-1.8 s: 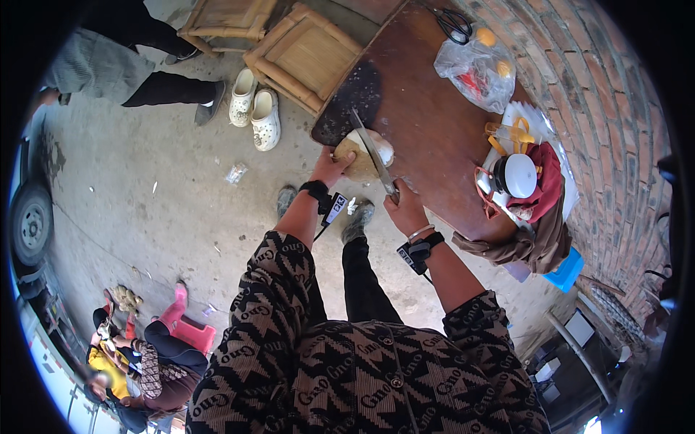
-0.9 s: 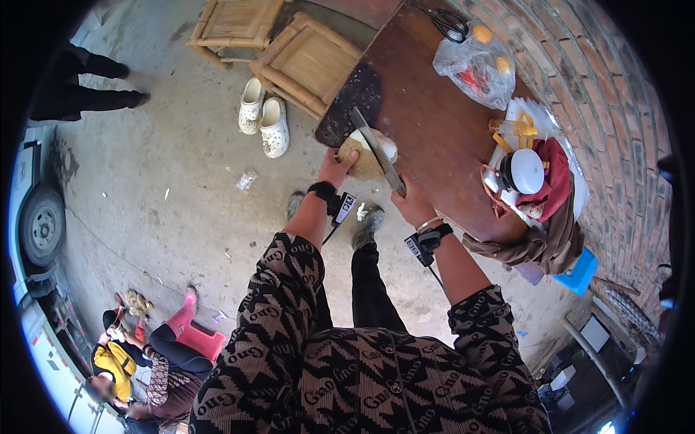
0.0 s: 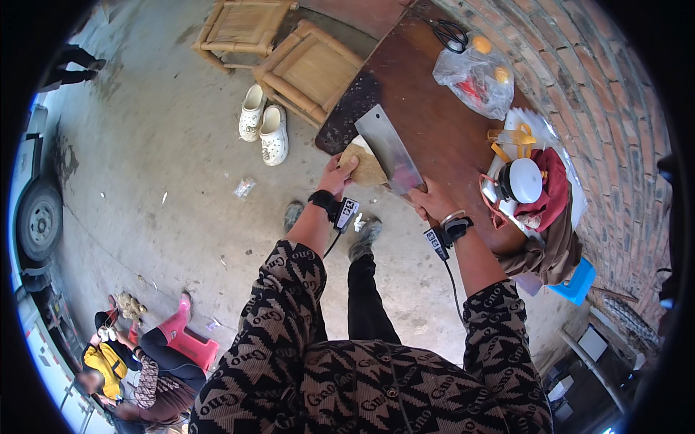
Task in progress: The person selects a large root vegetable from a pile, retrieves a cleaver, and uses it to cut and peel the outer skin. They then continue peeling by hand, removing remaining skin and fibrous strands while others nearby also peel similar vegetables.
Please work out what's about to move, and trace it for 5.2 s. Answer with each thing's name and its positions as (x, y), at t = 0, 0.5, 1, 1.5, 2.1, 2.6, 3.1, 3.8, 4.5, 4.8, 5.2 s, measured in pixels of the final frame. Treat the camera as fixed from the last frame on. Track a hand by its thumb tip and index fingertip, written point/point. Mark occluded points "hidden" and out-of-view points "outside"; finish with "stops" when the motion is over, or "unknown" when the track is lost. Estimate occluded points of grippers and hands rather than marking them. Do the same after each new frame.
large tan and white jicama root: (367, 163) (358, 174) (287, 197) (175, 200) (172, 236) (112, 226) (79, 258) (52, 238) (46, 231) (49, 244) (50, 251)
steel cleaver: (390, 152) (428, 140) (434, 139) (300, 199) hidden hidden hidden hidden hidden hidden hidden
left hand: (353, 157)/(350, 152) (331, 177)/(341, 169) (250, 208)/(273, 187) (156, 234)/(166, 202) (186, 346)/(182, 338) (148, 342)/(146, 325) outside unknown
right hand: (409, 192)/(407, 182) (431, 181)/(445, 159) (429, 178)/(439, 162) (183, 173)/(193, 162) (154, 203)/(156, 215) (91, 205)/(98, 212) (58, 241)/(69, 248) (36, 224)/(47, 234) (31, 218)/(42, 226) (33, 231)/(44, 239) (33, 238)/(45, 247)

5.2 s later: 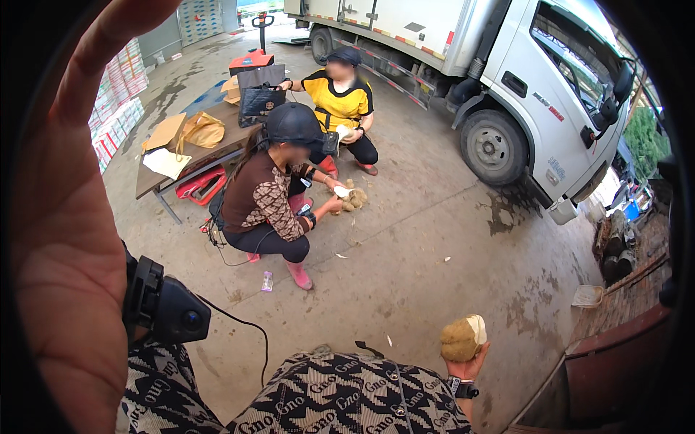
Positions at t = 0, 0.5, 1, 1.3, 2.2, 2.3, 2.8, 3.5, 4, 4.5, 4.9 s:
large tan and white jicama root: (463, 339) (463, 347) (464, 351) (464, 349) (459, 349) (460, 351) (459, 354) (436, 338) (415, 328) (400, 301) (399, 291)
right hand: (491, 341)/(473, 325) (491, 352)/(474, 334) (491, 356)/(474, 339) (491, 354)/(474, 338) (487, 354)/(470, 338) (487, 355)/(470, 339) (486, 359)/(469, 343) (465, 339)/(450, 326) (433, 319)/(424, 306) (424, 311)/(427, 310) (416, 303)/(422, 304)

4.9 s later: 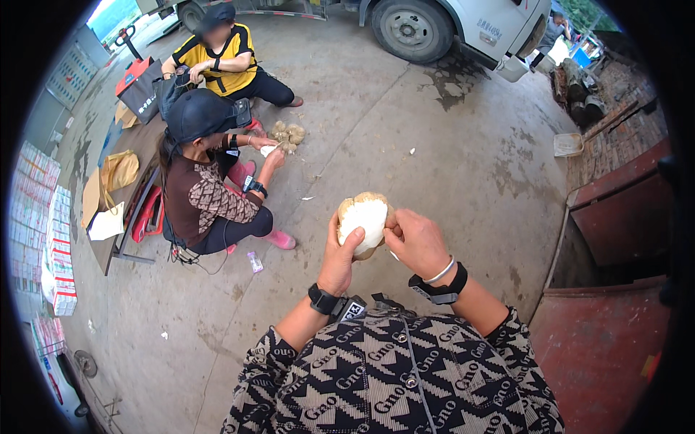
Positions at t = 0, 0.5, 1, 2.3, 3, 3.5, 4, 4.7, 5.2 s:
large tan and white jicama root: (365, 224) (363, 217) (366, 221) (348, 244) (343, 219) (345, 217) (340, 230) (345, 238) (339, 250)
left hand: (360, 228)/(347, 207) (374, 231)/(342, 203) (363, 223)/(352, 201) (331, 237)/(335, 221) (337, 218)/(325, 203) (354, 230)/(325, 201) (330, 225)/(324, 208) (336, 231)/(331, 219) (307, 236)/(332, 233)
right hand: (388, 230)/(395, 227) (388, 227)/(395, 227) (394, 226)/(397, 225) (419, 221)/(426, 222) (376, 229)/(380, 227) (369, 230)/(374, 228) (399, 214)/(404, 213) (372, 229)/(374, 224) (415, 211)/(416, 212)

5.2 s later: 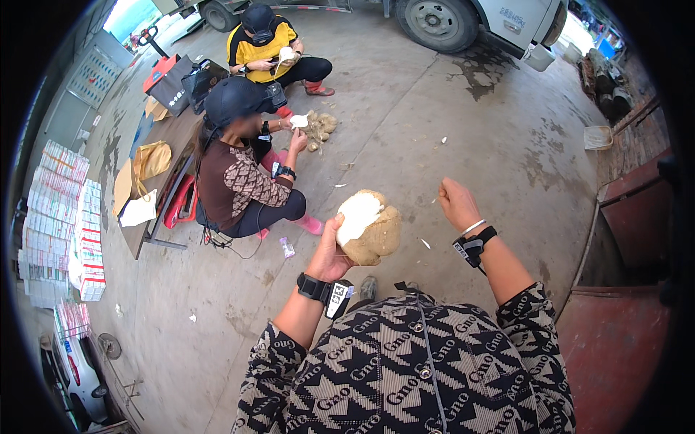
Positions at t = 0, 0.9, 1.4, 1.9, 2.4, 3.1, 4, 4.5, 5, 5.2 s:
large tan and white jicama root: (368, 228) (390, 228) (392, 234) (369, 227) (356, 232) (363, 237) (346, 246) (343, 225) (349, 242) (357, 242)
left hand: (338, 213)/(362, 212) (356, 213)/(387, 211) (345, 209)/(388, 212) (340, 218)/(363, 209) (344, 227)/(355, 213) (363, 234)/(358, 219) (307, 223)/(338, 217) (314, 215)/(336, 203) (339, 237)/(345, 223) (353, 240)/(349, 224)
right hand: (444, 193)/(445, 194) (419, 214)/(393, 210) (415, 209)/(390, 210) (400, 222)/(402, 219) (385, 234)/(392, 232) (388, 240)/(392, 239) (401, 231)/(411, 234) (367, 231)/(374, 234) (374, 246)/(382, 252) (381, 250)/(387, 254)

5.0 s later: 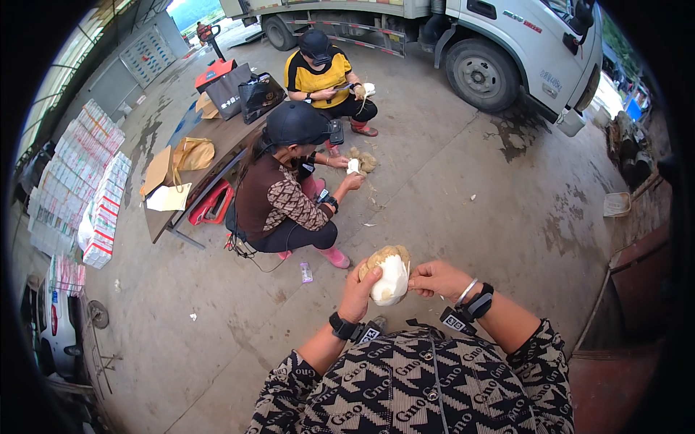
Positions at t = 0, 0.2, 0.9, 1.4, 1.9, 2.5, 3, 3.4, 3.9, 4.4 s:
large tan and white jicama root: (386, 275) (392, 276) (392, 283) (395, 265) (430, 263) (428, 295) (437, 301) (431, 326) (420, 313) (405, 308)
left hand: (379, 268)/(384, 258) (390, 274)/(387, 260) (370, 261)/(390, 258) (356, 246)/(390, 240) (409, 254)/(419, 249) (423, 275)/(434, 279) (431, 295)/(440, 291) (432, 330)/(430, 303) (425, 317)/(421, 290) (402, 305)/(407, 284)
right hand: (408, 282)/(413, 289) (413, 287)/(416, 292) (432, 272)/(436, 267) (455, 244)/(452, 237) (454, 262)/(435, 257) (448, 278)/(440, 273) (466, 318)/(469, 316) (457, 339)/(462, 340) (444, 324)/(449, 324) (451, 289)/(455, 289)

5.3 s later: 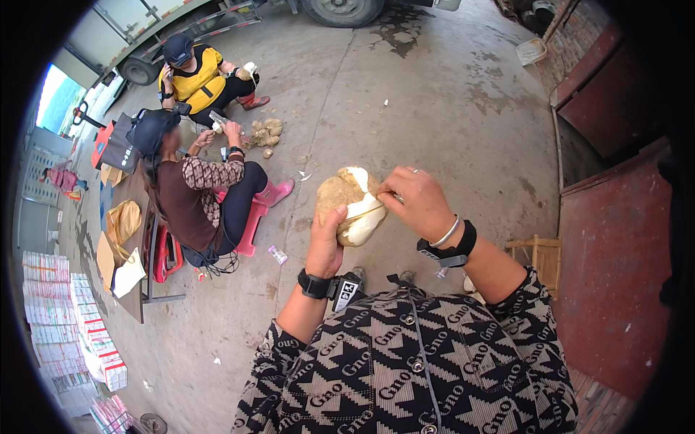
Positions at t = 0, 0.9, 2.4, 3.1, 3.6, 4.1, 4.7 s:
large tan and white jicama root: (351, 206) (345, 206) (325, 212) (324, 218) (321, 219) (291, 232) (295, 234)
left hand: (341, 207)/(340, 190) (348, 208)/(332, 189) (323, 215)/(310, 197) (312, 222)/(308, 202) (323, 226)/(300, 207) (300, 237)/(264, 224) (271, 242)/(284, 220)
right hand: (385, 195)/(389, 193) (377, 202)/(382, 199) (357, 201)/(363, 201) (379, 186)/(378, 184) (350, 207)/(356, 203) (321, 209)/(324, 205) (332, 179)/(324, 172)

